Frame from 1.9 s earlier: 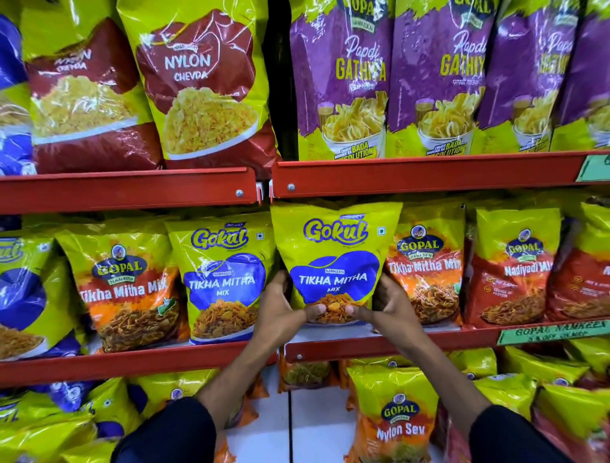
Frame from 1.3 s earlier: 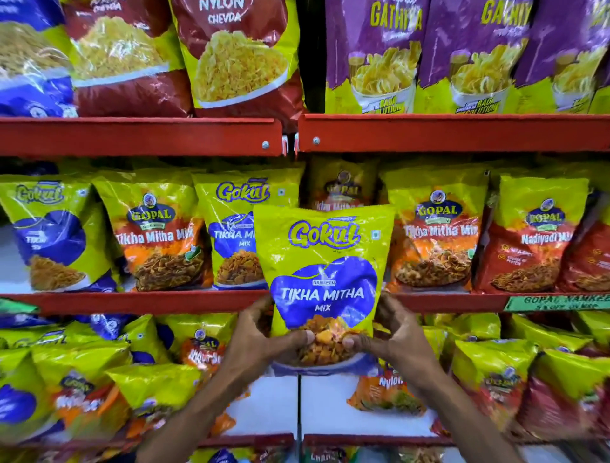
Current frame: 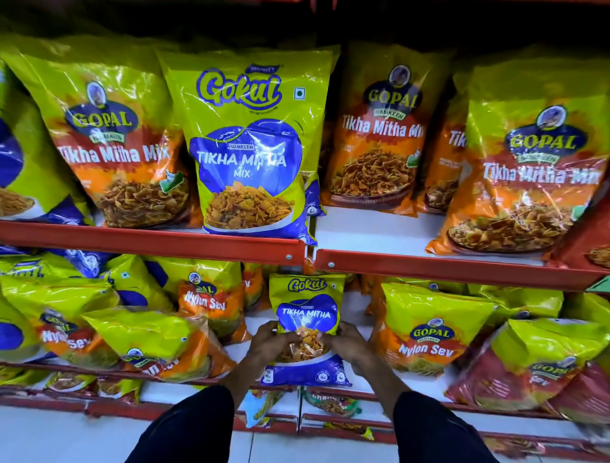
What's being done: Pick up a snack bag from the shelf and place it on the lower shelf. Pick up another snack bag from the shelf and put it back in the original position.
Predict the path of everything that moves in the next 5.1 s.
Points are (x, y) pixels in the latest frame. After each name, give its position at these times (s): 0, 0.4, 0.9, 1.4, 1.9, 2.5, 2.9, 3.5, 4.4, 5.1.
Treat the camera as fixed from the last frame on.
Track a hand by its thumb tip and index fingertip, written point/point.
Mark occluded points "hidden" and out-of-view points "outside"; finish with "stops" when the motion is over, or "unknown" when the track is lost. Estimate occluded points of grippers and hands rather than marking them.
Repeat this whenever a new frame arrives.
green and blue Gokul Tikha Mitha Mix bag: (306, 329) (306, 316) stops
green and orange Gopal Tikha Mitha Mix bag: (114, 141) (114, 141) (114, 141) (109, 143) (114, 150) outside (208, 156) (364, 211) (391, 161) (379, 172)
left hand: (301, 339)/(295, 334) (295, 335)/(270, 295) (175, 259)/(143, 202) (85, 181)/(59, 148) (114, 208)/(95, 162) outside (122, 396)/(158, 196) (338, 320)/(311, 221) (400, 206)/(365, 171) (384, 200)/(362, 178)
right hand: (316, 338)/(318, 329) (331, 333)/(330, 306) (211, 246)/(202, 187) (124, 188)/(164, 170) (136, 196)/(140, 152) (39, 191)/(84, 101) (271, 268)/(302, 126) (478, 342)/(418, 212) (440, 186)/(454, 147) (414, 183)/(427, 161)

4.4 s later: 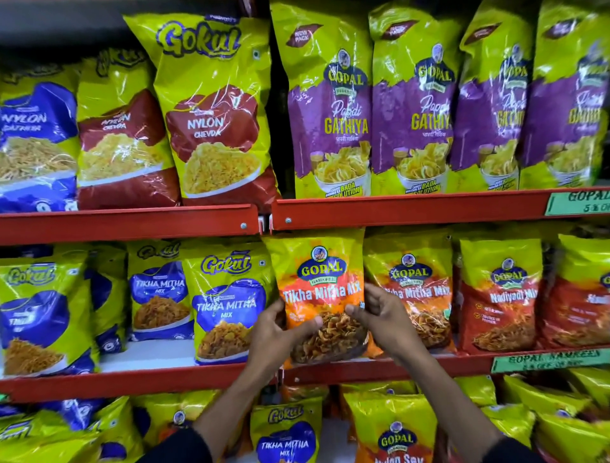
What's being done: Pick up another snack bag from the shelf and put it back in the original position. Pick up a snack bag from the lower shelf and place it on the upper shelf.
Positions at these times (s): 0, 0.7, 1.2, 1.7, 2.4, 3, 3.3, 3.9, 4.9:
green and blue Gokul Tikha Mitha Mix bag: (287, 441) (287, 441) (287, 441) (287, 441) (287, 441) (287, 441) (287, 441) outside outside
left hand: (323, 324)/(304, 304) (323, 321)/(309, 307) (294, 268)/(289, 277) (277, 266)/(275, 259) (276, 245)/(275, 240) (283, 395)/(275, 352) outside/(254, 453) outside outside
right hand: (346, 309)/(346, 287) (338, 307)/(347, 292) (360, 274)/(359, 271) (377, 256)/(373, 245) (373, 244)/(371, 247) (335, 360)/(337, 320) outside/(300, 430) outside outside

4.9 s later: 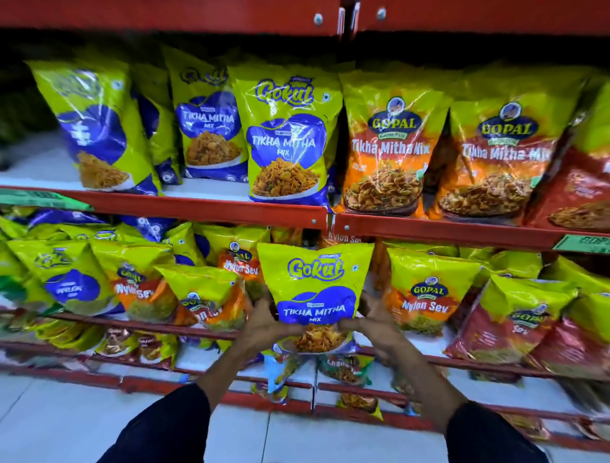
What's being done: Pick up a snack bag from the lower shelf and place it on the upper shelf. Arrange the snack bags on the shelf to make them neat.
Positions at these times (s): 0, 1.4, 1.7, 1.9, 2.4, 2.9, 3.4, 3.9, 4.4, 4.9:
green and blue Gokul Tikha Mitha Mix bag: (316, 304) (133, 115) (161, 119) (170, 128) (175, 131) (167, 128) (183, 135) (189, 136) stops
left hand: (301, 333)/(295, 298) (150, 142)/(146, 132) (171, 142)/(169, 134) (174, 150)/(173, 146) (154, 113)/(167, 120) (128, 108)/(129, 102) (178, 150)/(165, 110) (152, 149)/(127, 108) (173, 146)/(158, 107) (287, 163)/(286, 121)
right hand: (335, 331)/(336, 297) (181, 142)/(178, 127) (200, 144)/(197, 130) (206, 154)/(212, 143) (203, 125)/(216, 125) (220, 119)/(232, 108) (194, 146)/(200, 107) (228, 153)/(242, 112) (250, 149)/(272, 109) (356, 160)/(388, 122)

